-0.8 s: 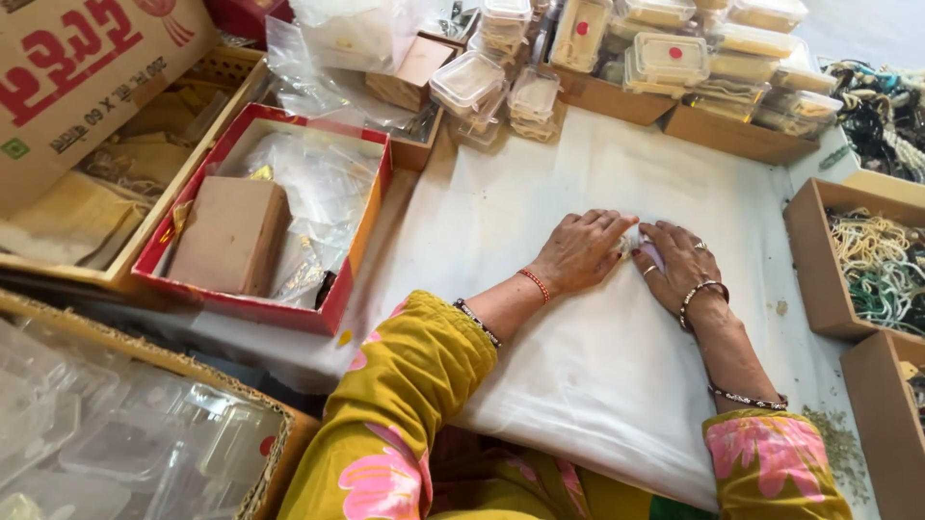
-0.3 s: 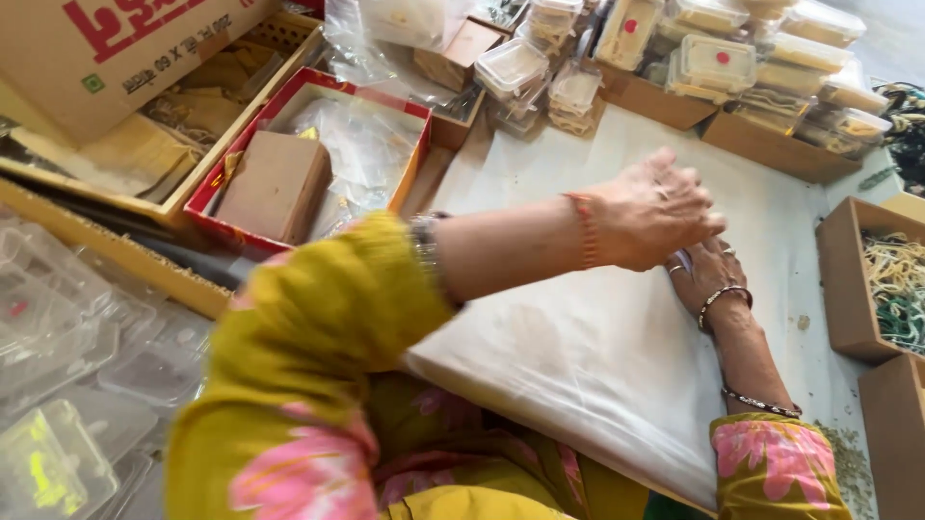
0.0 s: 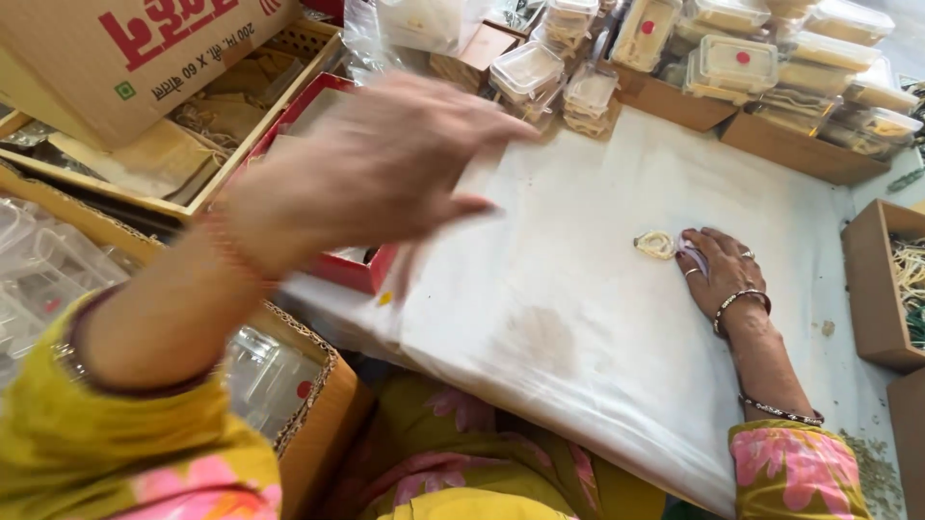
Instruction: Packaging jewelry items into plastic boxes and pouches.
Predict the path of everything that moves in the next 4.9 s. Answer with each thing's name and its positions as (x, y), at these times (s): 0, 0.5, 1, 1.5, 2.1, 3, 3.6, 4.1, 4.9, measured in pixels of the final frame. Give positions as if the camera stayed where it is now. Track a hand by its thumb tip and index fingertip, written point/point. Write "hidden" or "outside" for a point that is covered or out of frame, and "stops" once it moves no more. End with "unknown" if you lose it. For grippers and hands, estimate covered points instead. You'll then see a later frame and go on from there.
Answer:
beige drawstring pouch: (142, 159) (142, 159) (168, 150) (63, 139) (57, 140) (143, 132) (279, 104) (157, 68) (547, 185)
left hand: (495, 216)/(530, 136) (194, 181)/(182, 152) (204, 180)/(172, 138) (184, 165)/(191, 143) (187, 168)/(185, 143) (116, 102)/(118, 89) (230, 77)/(236, 37) (53, 34)/(57, 0) (550, 112)/(584, 109)

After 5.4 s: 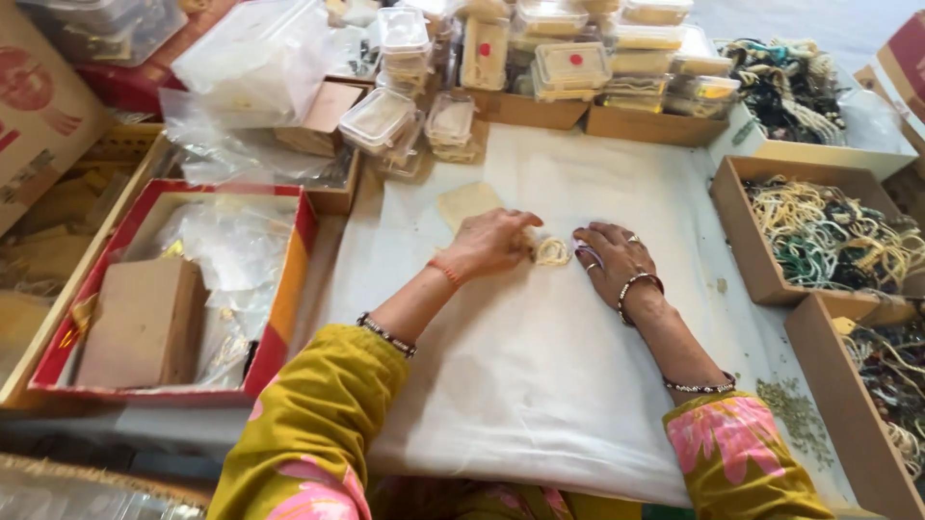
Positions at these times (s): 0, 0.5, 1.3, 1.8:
beige drawstring pouch: (471, 208) (479, 208) (476, 220) (480, 227)
coiled cream cord necklace: (551, 251) (551, 251) (591, 246) (596, 242)
left hand: (518, 246)/(534, 222) (510, 251)/(510, 234) (517, 231)/(515, 228) (521, 256)/(530, 237)
right hand: (582, 253)/(579, 234) (588, 241)/(594, 208) (592, 249)/(584, 237) (608, 252)/(600, 239)

